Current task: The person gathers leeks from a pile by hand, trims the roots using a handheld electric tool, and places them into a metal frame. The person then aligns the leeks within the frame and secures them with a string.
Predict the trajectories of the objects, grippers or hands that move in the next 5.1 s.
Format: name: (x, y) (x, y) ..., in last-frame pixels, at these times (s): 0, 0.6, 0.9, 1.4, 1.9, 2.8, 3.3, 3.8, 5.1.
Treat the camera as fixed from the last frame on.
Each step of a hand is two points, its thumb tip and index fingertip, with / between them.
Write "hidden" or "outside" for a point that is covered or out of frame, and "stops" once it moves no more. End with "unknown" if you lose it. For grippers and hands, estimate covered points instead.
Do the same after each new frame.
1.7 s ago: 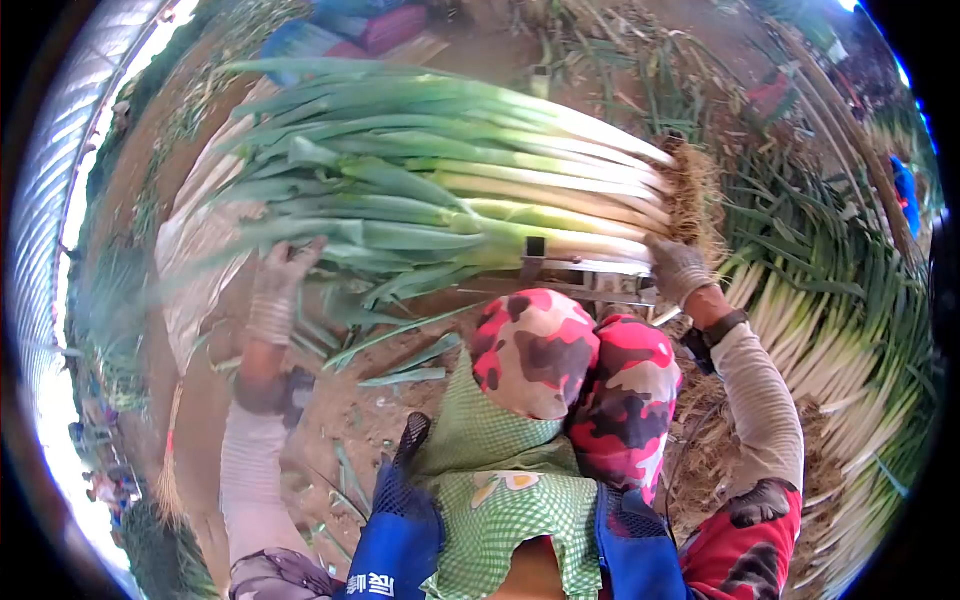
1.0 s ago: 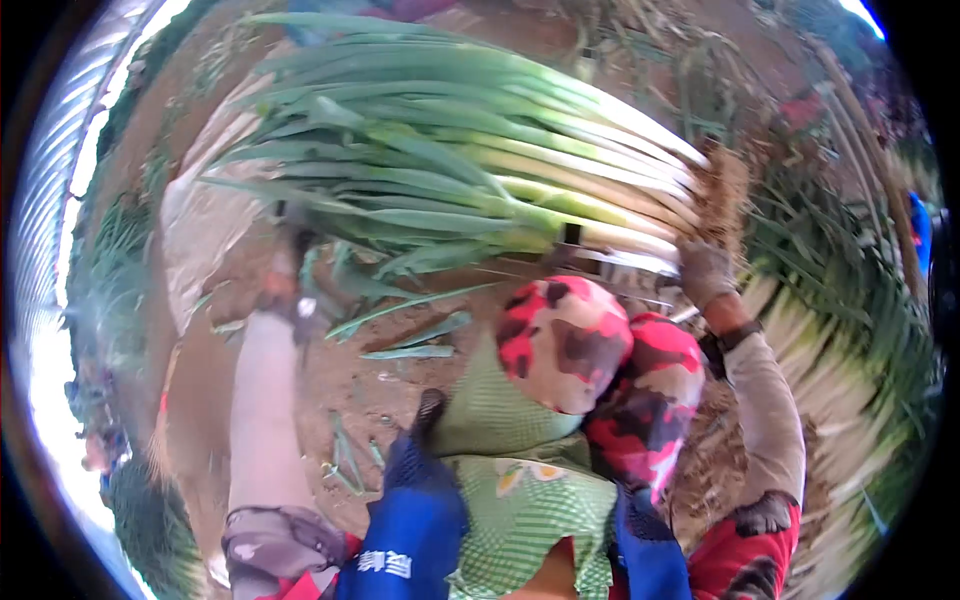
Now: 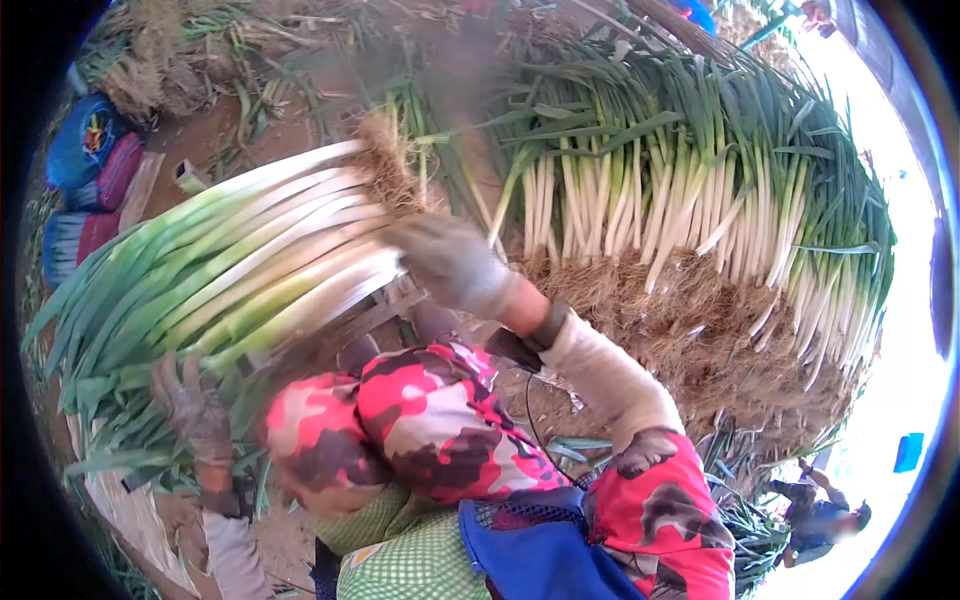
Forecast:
handful of leeks: hidden hidden hidden hidden (532, 169) (538, 186) (532, 176) (555, 237) (580, 336)
left hand: (206, 372)/(188, 354) (218, 362)/(209, 351) (211, 369)/(203, 357) (211, 376)/(200, 362) (210, 368)/(200, 352) (212, 372)/(202, 356) (210, 376)/(199, 359) (224, 361)/(209, 350) (606, 381)/(596, 382)
right hand: (410, 266)/(386, 233) (480, 232)/(498, 224) (474, 217)/(506, 207) (424, 243)/(426, 230) (455, 195)/(476, 182) (532, 232)/(562, 218) (515, 223)/(548, 216) (572, 323)/(556, 326) (605, 414)/(594, 406)

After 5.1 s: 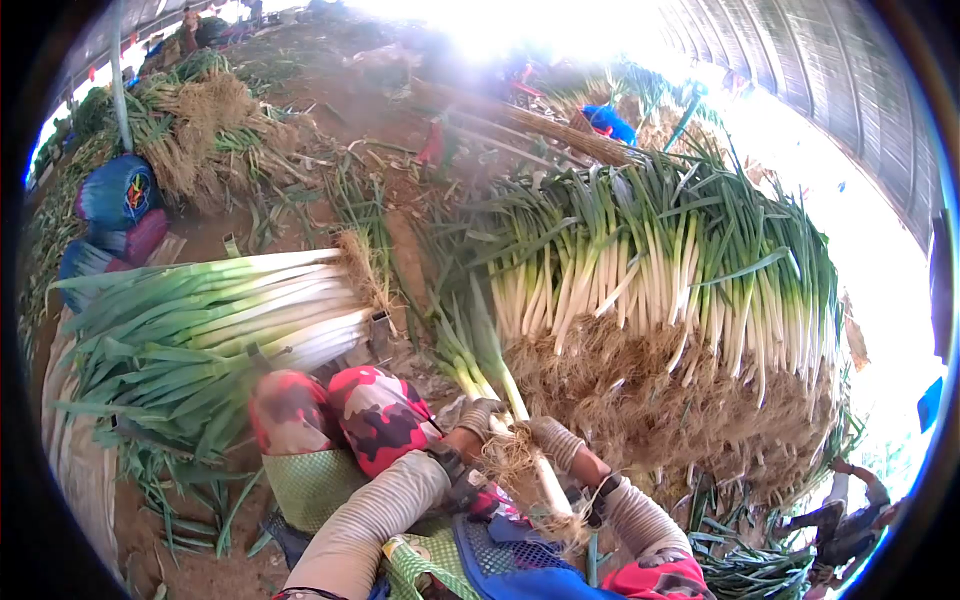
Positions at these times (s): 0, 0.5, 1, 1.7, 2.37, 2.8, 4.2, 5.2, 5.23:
handful of leeks: (483, 367) (475, 364) (485, 370) (241, 234) (215, 314) (226, 326) (242, 342) stops
thin leek: hidden hidden hidden hidden hidden hidden (461, 320) (381, 204) (379, 196)
left hand: (507, 398)/(504, 405) (508, 391)/(510, 402) (491, 366)/(504, 371) (192, 219)/(204, 195) (227, 328)/(211, 308) (234, 322)/(220, 317) (216, 338)/(208, 325) stops
right hand: (517, 432)/(508, 428) (513, 415)/(499, 419) (536, 474)/(534, 440) (360, 343)/(351, 305) (342, 308)/(322, 290) (349, 309)/(327, 288) (460, 351)/(470, 347) (376, 245)/(376, 226) (376, 242)/(377, 225)

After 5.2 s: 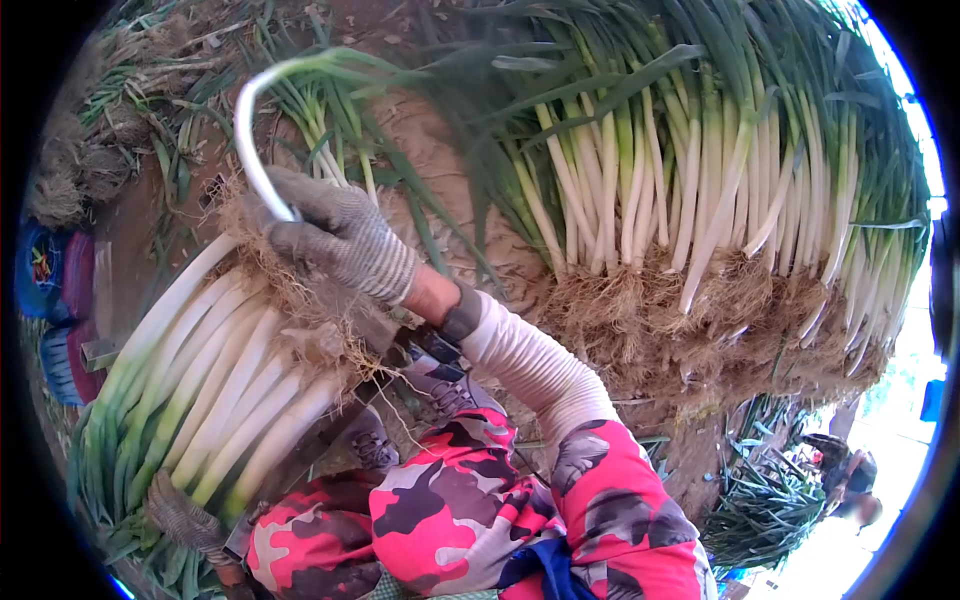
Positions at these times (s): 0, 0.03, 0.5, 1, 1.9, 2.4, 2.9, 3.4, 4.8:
thin leek: (303, 64) (296, 51) (363, 149) stops
handful of leeks: (612, 157) (612, 157) (612, 157) (627, 139) (780, 464) outside hidden (142, 451) (175, 408)
left hand: (180, 493)/(158, 470) (180, 493)/(158, 470) (177, 491)/(157, 470) (177, 489)/(157, 469) (172, 486)/(157, 470) (695, 579)/(704, 520) unknown
right hand: (286, 233)/(271, 170) (284, 221)/(273, 161) (471, 236)/(473, 210) (598, 213)/(666, 197) (705, 419)/(670, 403) outside unknown

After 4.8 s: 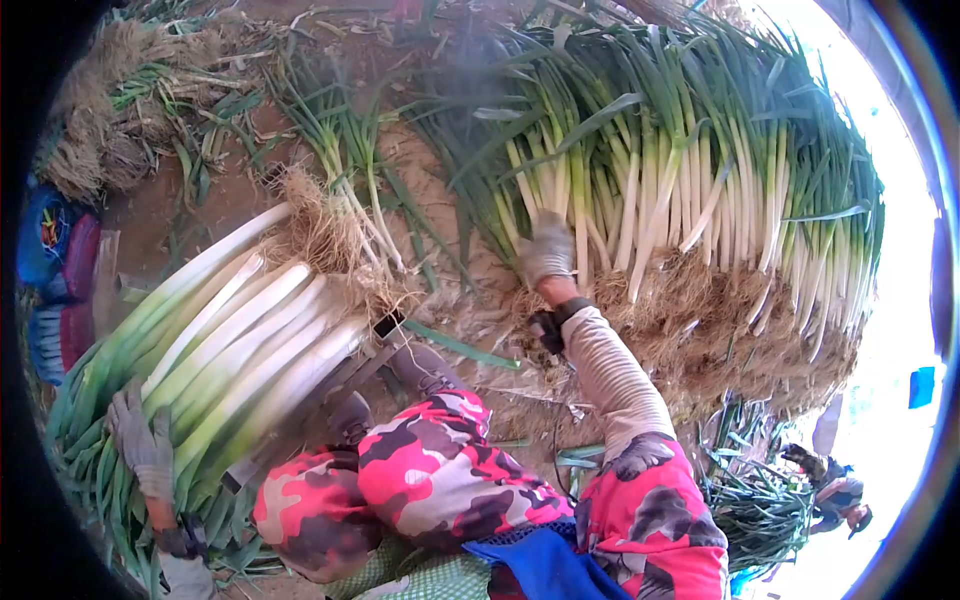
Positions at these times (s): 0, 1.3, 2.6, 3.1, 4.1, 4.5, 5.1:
handful of leeks: (552, 172) (524, 156) (156, 338) (166, 319) (155, 324) stops
handful of leeks: hidden hidden hidden (516, 163) (542, 155) (530, 147) (518, 217)
left hand: (160, 409)/(132, 379) (167, 408)/(139, 382) (127, 380)/(107, 353) (131, 384)/(114, 347) (121, 392)/(104, 359) (128, 384)/(105, 354) (124, 381)/(108, 349)
right hand: (524, 240)/(542, 214) (520, 228)/(498, 212) (223, 240)/(229, 227) (259, 242)/(245, 226) (553, 222)/(565, 197) (537, 223)/(554, 204) (537, 318)/(532, 320)

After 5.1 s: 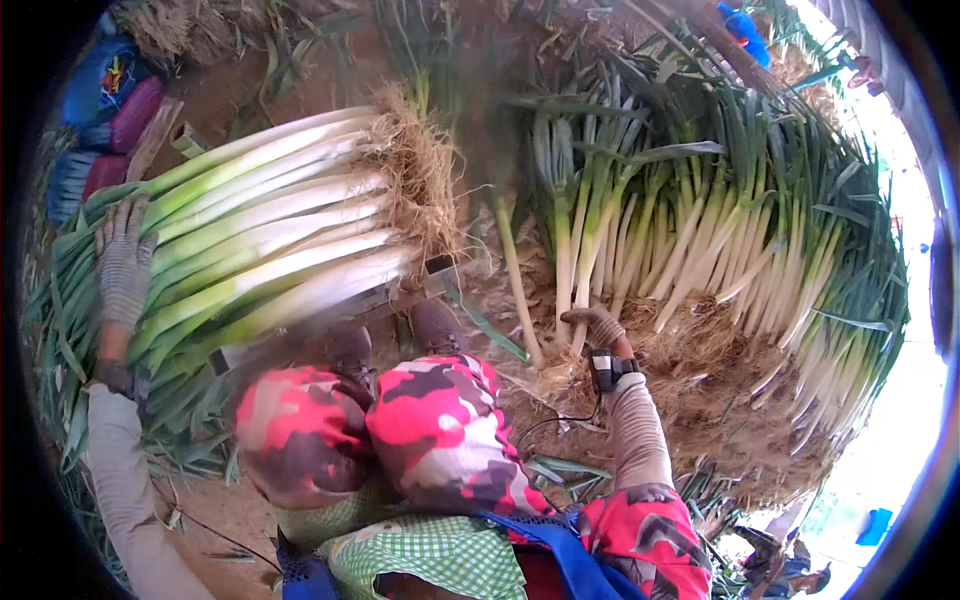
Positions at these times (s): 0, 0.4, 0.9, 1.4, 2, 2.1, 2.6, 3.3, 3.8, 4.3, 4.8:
handful of leeks: (582, 217) (601, 239) (603, 287) (567, 300) (557, 250) (560, 247) (553, 214) (516, 248) (516, 248) (516, 248) hidden
handful of thick leeks: hidden hidden hidden hidden hidden hidden hidden (595, 258) (659, 308) (668, 336) (664, 497)
left hand: (143, 235)/(139, 198) (342, 331)/(347, 272) (586, 342)/(584, 346) (599, 382)/(595, 377) (603, 392)/(585, 363) (596, 391)/(580, 360) (570, 350)/(561, 315) (618, 356)/(592, 326) (650, 407)/(628, 373) (649, 421)/(621, 365) (707, 493)/(706, 451)
right hand: (569, 317)/(562, 318) (627, 330)/(618, 315) (628, 392)/(620, 375) (610, 431)/(603, 410) (576, 380)/(579, 363) (567, 367)/(565, 348) (580, 292)/(569, 277) (593, 305)/(612, 295) (593, 460)/(601, 437) (611, 472)/(604, 451) outside/(606, 572)

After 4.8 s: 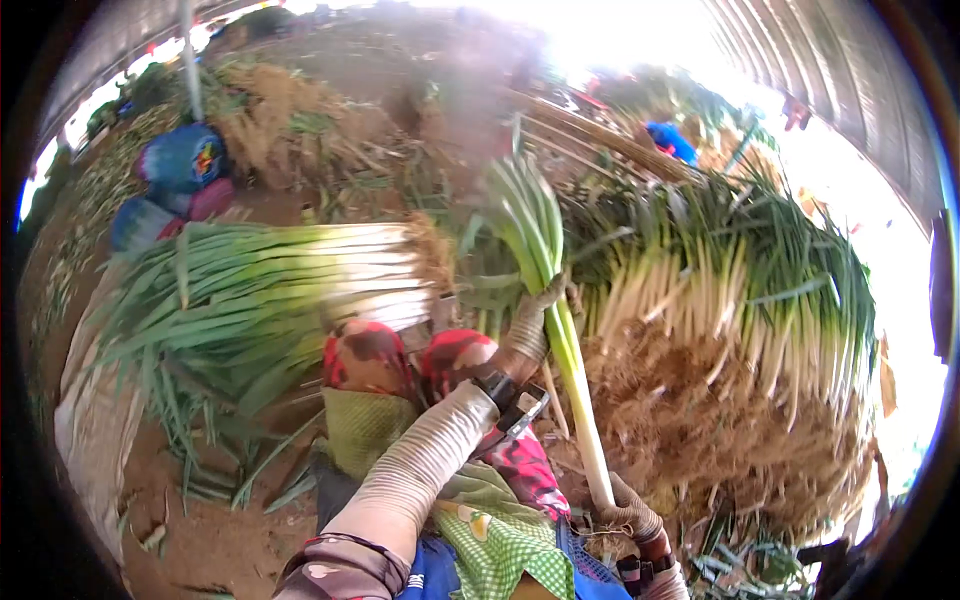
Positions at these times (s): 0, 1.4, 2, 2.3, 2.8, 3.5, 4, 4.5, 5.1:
handful of thick leeks: (555, 307) (284, 308) (296, 302) (295, 310) (289, 301) (289, 320) (271, 328) (269, 328) (291, 319)
left hand: (559, 277)/(569, 285) (243, 305)/(247, 313) (275, 302)/(273, 291) (281, 317)/(281, 304) (278, 311)/(267, 287) (279, 324)/(280, 313) (278, 377)/(276, 371) (165, 356)/(157, 356) (174, 397)/(168, 385)
right hand: (601, 512)/(589, 480) (400, 301)/(400, 285) (406, 298)/(401, 281) (413, 301)/(404, 285) (423, 290)/(412, 275) (395, 304)/(389, 284) stops

